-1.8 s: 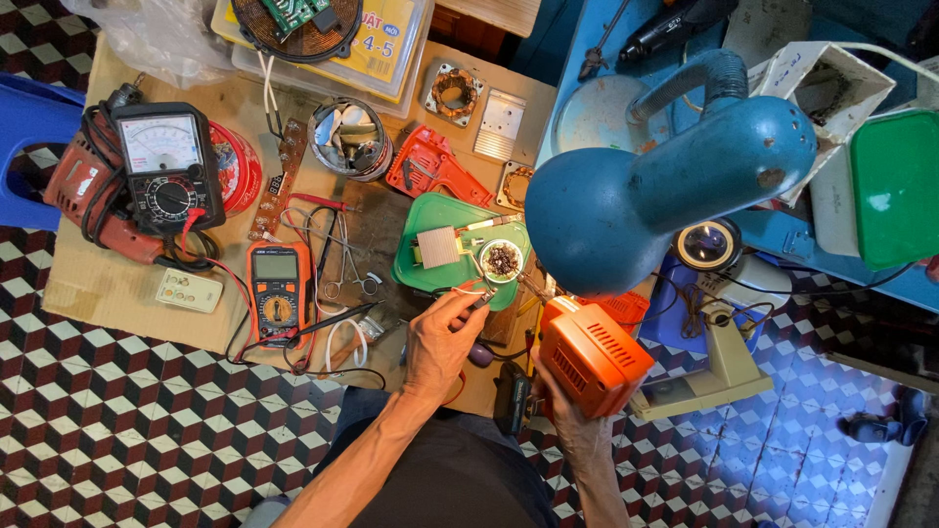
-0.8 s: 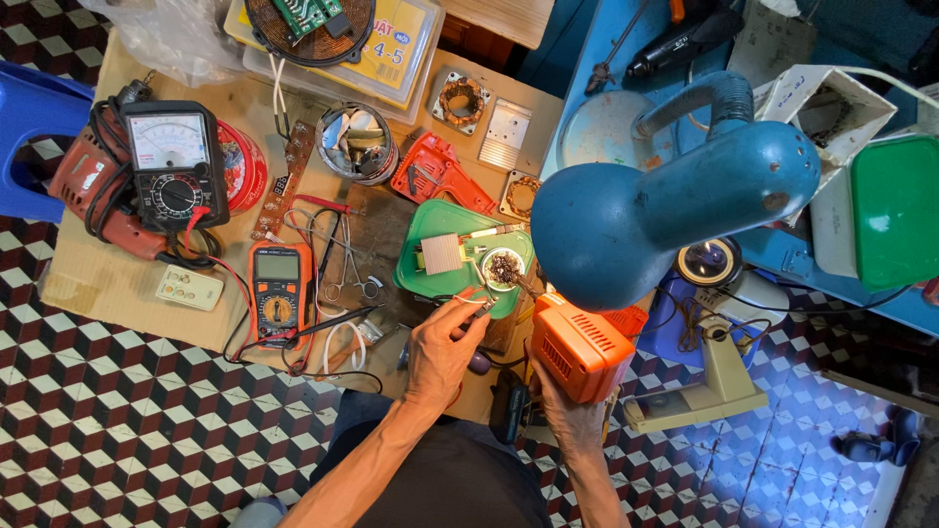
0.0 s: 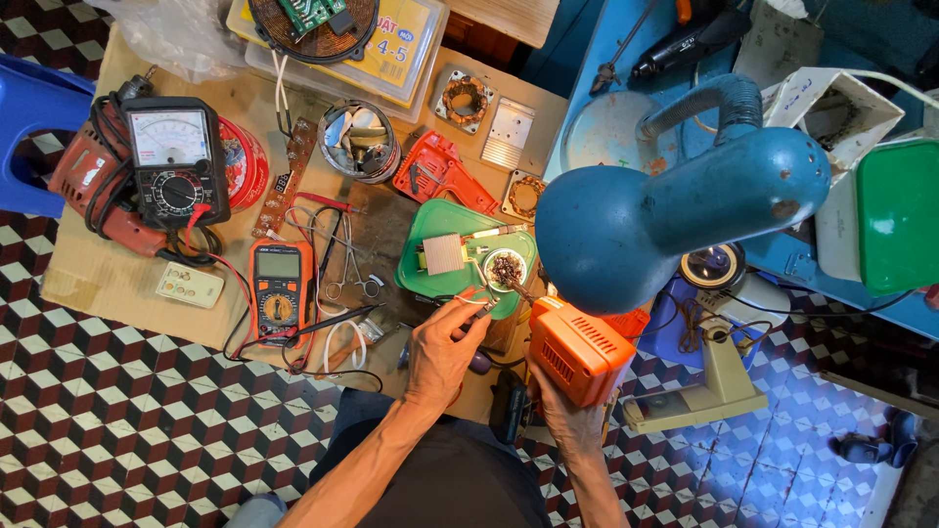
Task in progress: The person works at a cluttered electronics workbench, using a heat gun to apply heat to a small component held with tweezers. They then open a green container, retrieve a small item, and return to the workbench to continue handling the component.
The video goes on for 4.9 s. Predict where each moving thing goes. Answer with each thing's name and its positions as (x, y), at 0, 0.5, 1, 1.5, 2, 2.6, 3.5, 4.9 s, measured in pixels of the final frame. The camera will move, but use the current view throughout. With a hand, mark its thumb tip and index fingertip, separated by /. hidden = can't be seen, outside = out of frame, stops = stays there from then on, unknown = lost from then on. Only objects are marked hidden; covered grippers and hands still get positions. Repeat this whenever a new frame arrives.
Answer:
orange soldering gun: (580, 351) (582, 353) (582, 357) (584, 355) (581, 356) (584, 355) (586, 348) (587, 380)
right hand: (531, 367)/(537, 354) (532, 367)/(537, 351) (533, 367)/(537, 358) (533, 359)/(539, 360) (533, 367)/(536, 353) (534, 370)/(538, 353) (534, 356)/(543, 351) (531, 384)/(535, 375)

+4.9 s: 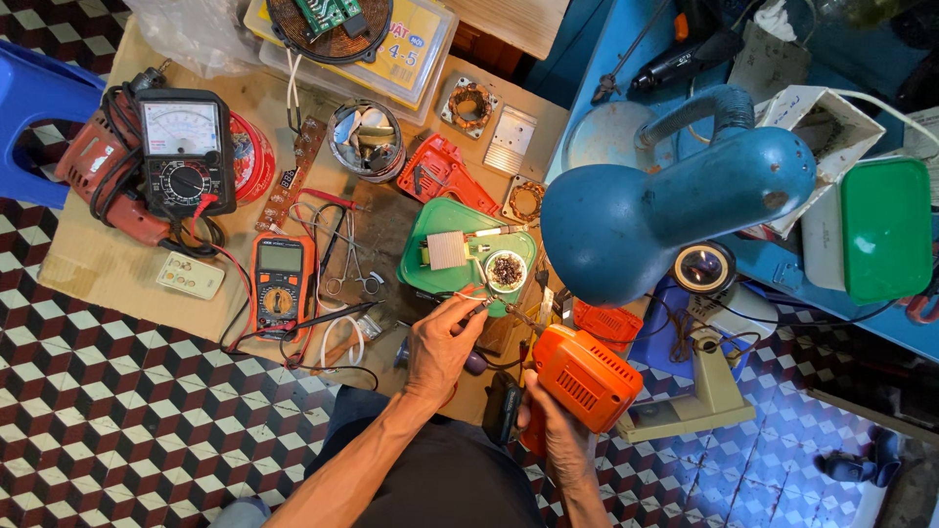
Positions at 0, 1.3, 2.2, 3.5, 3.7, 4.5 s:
right hand: (529, 379)/(533, 372) (528, 385)/(529, 387) (526, 389)/(532, 381) (536, 411)/(526, 393) (534, 407)/(528, 390) (527, 400)/(550, 376)

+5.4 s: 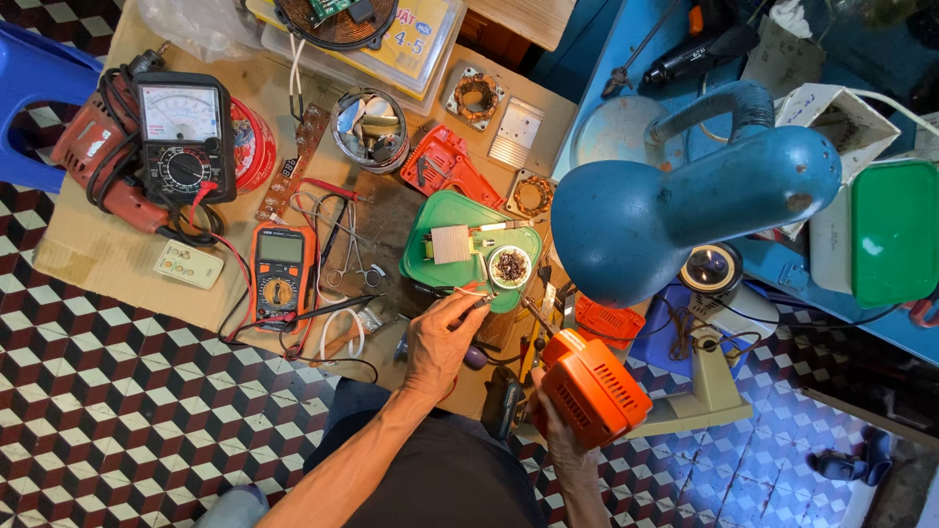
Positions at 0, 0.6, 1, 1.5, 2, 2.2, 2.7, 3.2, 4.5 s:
orange soldering gun: (593, 389) (587, 364) (579, 358) stops
right hand: (539, 408)/(533, 383) (532, 369)/(539, 360) (525, 363)/(541, 348) (531, 353)/(530, 351) (529, 358)/(535, 349) (524, 355)/(536, 346) (525, 359)/(538, 345) (527, 359)/(525, 352) (527, 353)/(526, 347)

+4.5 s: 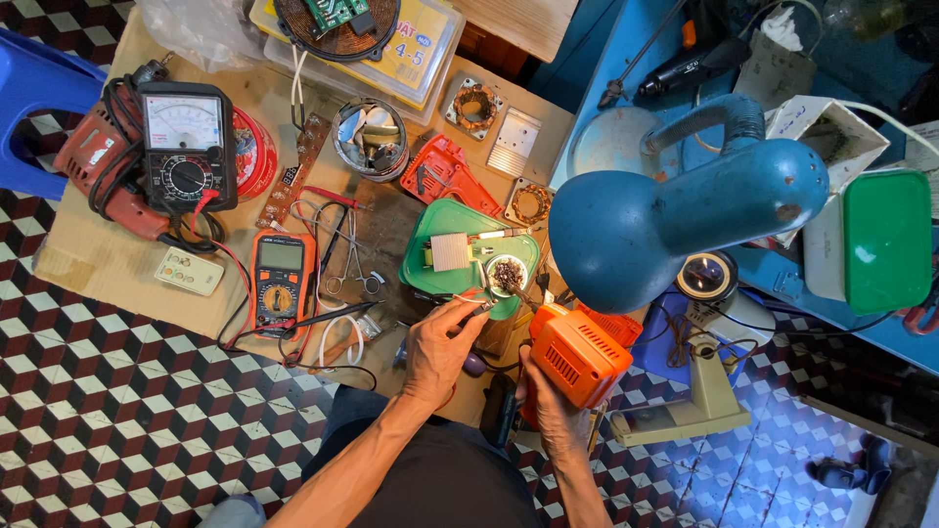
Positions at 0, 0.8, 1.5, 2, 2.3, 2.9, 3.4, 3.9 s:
orange soldering gun: (578, 356) (582, 356) (585, 357) (587, 356) (586, 358) (587, 363) (596, 373) (595, 373)
right hand: (527, 358)/(526, 352) (529, 352)/(526, 346) (531, 356)/(530, 351) (532, 351)/(530, 354) (534, 359)/(536, 354) (534, 362)/(536, 354) (546, 369)/(538, 355) (558, 371)/(533, 362)

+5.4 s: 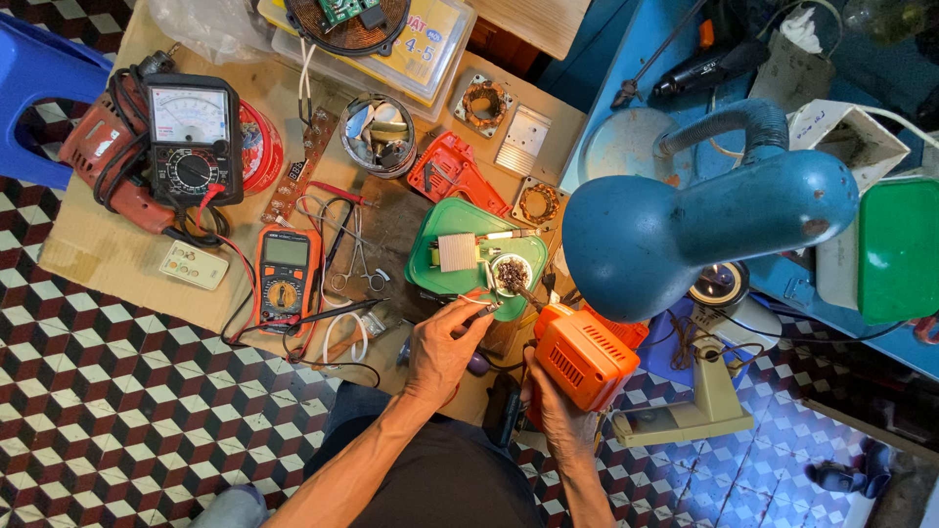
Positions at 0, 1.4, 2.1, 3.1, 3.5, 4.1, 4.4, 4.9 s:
orange soldering gun: (585, 358) (594, 365) (594, 366) (596, 374) (588, 370) stops
right hand: (530, 362)/(533, 350) (542, 365)/(544, 360) (542, 362)/(540, 359) (547, 372)/(540, 359) (534, 368)/(537, 362) (534, 367)/(537, 364) stops

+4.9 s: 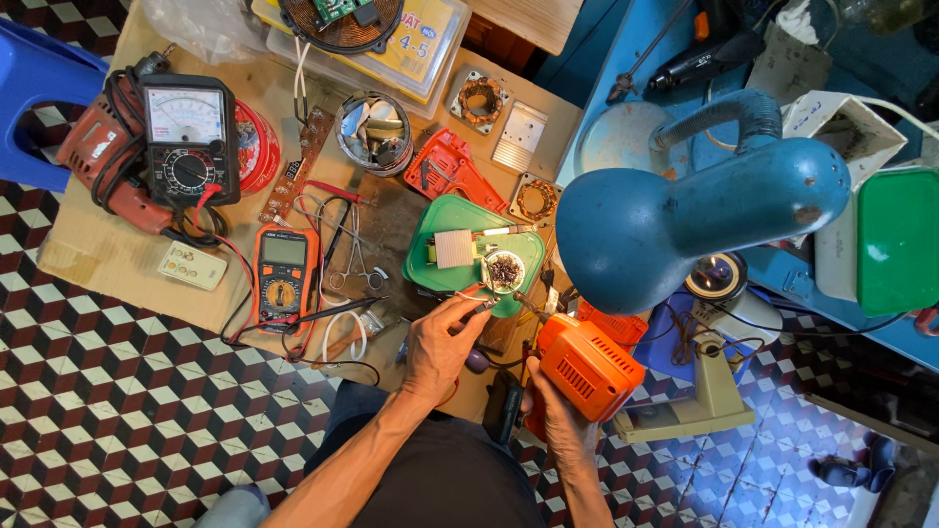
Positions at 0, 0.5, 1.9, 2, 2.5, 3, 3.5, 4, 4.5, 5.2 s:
orange soldering gun: (588, 368) (588, 368) (583, 384) (583, 383) (583, 384) (581, 384) (582, 383) (582, 383) (582, 384) (588, 389)
right hand: (533, 372)/(537, 369) (533, 368)/(537, 371) (531, 391)/(535, 388) (532, 391)/(533, 389) (532, 391)/(533, 388) (530, 388)/(537, 384) (531, 390)/(538, 384) (532, 389)/(538, 382) (532, 387)/(535, 383) (533, 393)/(533, 391)

